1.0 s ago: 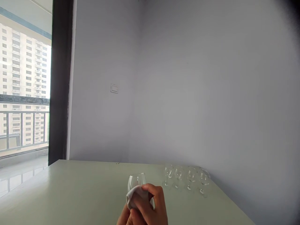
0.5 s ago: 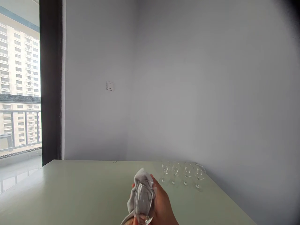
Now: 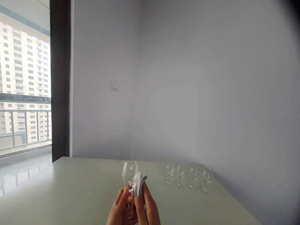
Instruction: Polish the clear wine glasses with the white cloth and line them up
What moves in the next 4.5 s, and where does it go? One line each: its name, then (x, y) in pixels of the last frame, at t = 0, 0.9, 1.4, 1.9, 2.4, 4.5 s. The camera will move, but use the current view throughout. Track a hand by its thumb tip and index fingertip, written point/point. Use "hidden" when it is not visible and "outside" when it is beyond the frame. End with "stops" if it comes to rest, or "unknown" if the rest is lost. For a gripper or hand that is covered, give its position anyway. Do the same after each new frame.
clear wine glass: (130, 184) (135, 183) (134, 186) (125, 185) (114, 176) (100, 189)
white cloth: (140, 186) (132, 202) (146, 199) (136, 207) (127, 214) (134, 209)
left hand: (129, 189)/(133, 191) (118, 190)/(128, 179) (131, 190)/(134, 179) (128, 185)/(134, 190) (117, 177)/(126, 183) (116, 185)/(118, 188)
right hand: (140, 194)/(139, 182) (129, 206)/(131, 204) (150, 196)/(143, 188) unknown

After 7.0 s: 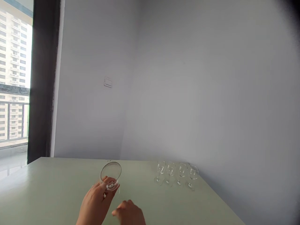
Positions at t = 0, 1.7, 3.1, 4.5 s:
clear wine glass: (111, 178) (149, 173) stops
left hand: (115, 183)/(114, 193) (121, 209)/(125, 210) outside outside

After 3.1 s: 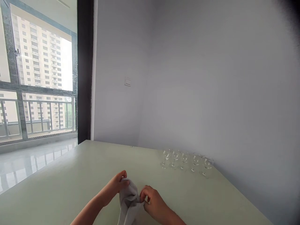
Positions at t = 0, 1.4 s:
white cloth: (129, 202) (157, 211)
left hand: (128, 182)/(125, 182) (147, 191)/(143, 196)
right hand: (147, 205)/(141, 203) (172, 198)/(176, 196)

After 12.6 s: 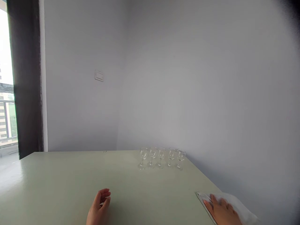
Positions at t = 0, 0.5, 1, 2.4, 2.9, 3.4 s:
clear wine glass: (143, 158) (143, 158) (143, 158) (143, 158) (136, 160) (128, 161)
white cloth: (226, 206) (185, 200) (140, 194) hidden hidden (134, 193)
left hand: (108, 197)/(108, 193) (109, 197)/(109, 193) (108, 197)/(111, 193) (129, 173)/(129, 167) unknown

